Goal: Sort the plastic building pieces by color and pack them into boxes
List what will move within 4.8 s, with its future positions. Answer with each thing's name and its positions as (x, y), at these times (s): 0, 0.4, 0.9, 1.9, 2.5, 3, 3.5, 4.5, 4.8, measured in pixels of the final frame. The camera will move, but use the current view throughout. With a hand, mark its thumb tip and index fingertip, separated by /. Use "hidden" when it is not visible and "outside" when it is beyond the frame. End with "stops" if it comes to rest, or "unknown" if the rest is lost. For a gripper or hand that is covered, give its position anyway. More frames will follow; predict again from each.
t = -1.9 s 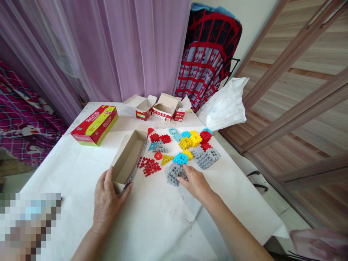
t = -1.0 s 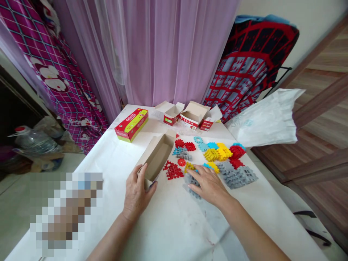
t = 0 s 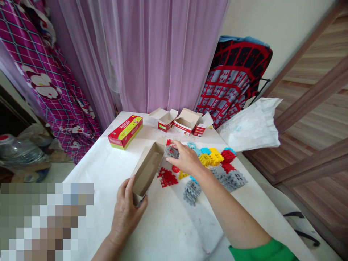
stack of gray building pieces: (172, 152) (158, 148) (157, 158) stops
stack of gray building pieces: (193, 188) (193, 188) (193, 188) (191, 189) (160, 156) (152, 164) (152, 167) stops
right hand: (168, 159)/(170, 142) (156, 154)/(157, 140) (192, 177)/(192, 178) (190, 196)/(189, 181) (159, 161)/(160, 145) (153, 161)/(154, 147) (188, 192)/(184, 184) (197, 176)/(193, 177) (187, 176)/(190, 174)

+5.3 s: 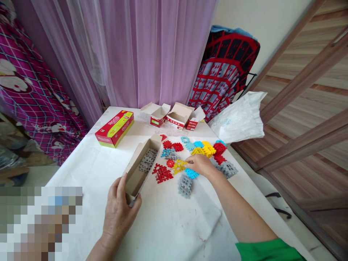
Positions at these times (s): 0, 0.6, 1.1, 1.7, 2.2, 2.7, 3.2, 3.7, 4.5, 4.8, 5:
flat yellow building piece: (181, 163) (151, 153) (151, 159) (154, 154) (151, 157) (150, 160) (153, 155) (153, 153) (185, 166) stops
right hand: (186, 165)/(185, 165) (159, 153)/(159, 154) (152, 155)/(154, 152) (155, 149)/(157, 148) (152, 152)/(154, 151) (150, 154)/(153, 153) (151, 151)/(154, 148) (154, 146)/(157, 147) (184, 194)/(183, 180) (184, 192)/(184, 187) (185, 196)/(185, 190)

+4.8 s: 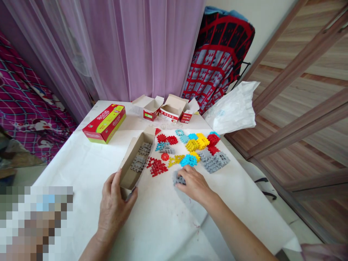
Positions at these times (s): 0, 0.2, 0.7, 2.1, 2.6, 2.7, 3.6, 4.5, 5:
stack of gray building pieces: (180, 178) (181, 181) (180, 185) (133, 177) stops
right hand: (179, 184)/(178, 179) (180, 188)/(180, 182) (180, 193)/(177, 178) (138, 168)/(138, 153) (167, 165)/(163, 167) (150, 170)/(148, 171) (134, 180)/(138, 180) (138, 172)/(140, 173) (167, 152)/(164, 151)

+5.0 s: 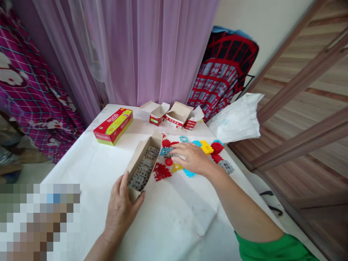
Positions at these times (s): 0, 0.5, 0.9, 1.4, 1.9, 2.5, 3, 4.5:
stack of gray building pieces: (225, 167) (225, 166) (227, 164) (164, 145) (152, 151) stops
stack of gray building pieces: (218, 173) (218, 173) (218, 173) (218, 173) (218, 173) (218, 173) (225, 168) (149, 160)
right hand: (173, 157)/(170, 156) (220, 169)/(223, 157) (224, 167)/(225, 157) (162, 151)/(161, 136) (152, 150)/(152, 137) (222, 162)/(222, 154) (222, 170)/(223, 159) (212, 155)/(210, 151)

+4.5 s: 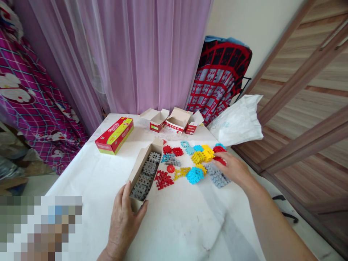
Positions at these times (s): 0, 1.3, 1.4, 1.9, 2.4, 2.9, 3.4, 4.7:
stack of gray building pieces: (219, 176) (160, 169) (150, 171) (147, 174) (146, 179) stops
right hand: (214, 160)/(211, 155) (159, 177)/(159, 159) (148, 179)/(149, 161) (145, 182)/(145, 164) (199, 169)/(196, 164) (219, 182)/(225, 171) (216, 178)/(221, 169) (226, 181)/(229, 175)

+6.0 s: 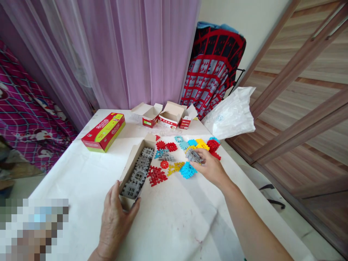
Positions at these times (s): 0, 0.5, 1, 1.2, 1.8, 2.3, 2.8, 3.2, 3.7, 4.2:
stack of gray building pieces: (194, 156) (149, 146) (147, 150) stops
gray square frame piece: hidden (210, 175) (210, 175) (210, 175) (211, 174) (212, 174) (174, 164) (141, 167) (143, 163) (143, 163)
right hand: (191, 162)/(192, 152) (148, 151)/(149, 141) (159, 150)/(157, 151) (146, 152)/(150, 155) (198, 146)/(197, 145) (209, 176)/(214, 172) (175, 169)/(176, 160) (145, 161)/(146, 152) (213, 160)/(215, 159) (204, 163)/(209, 157)

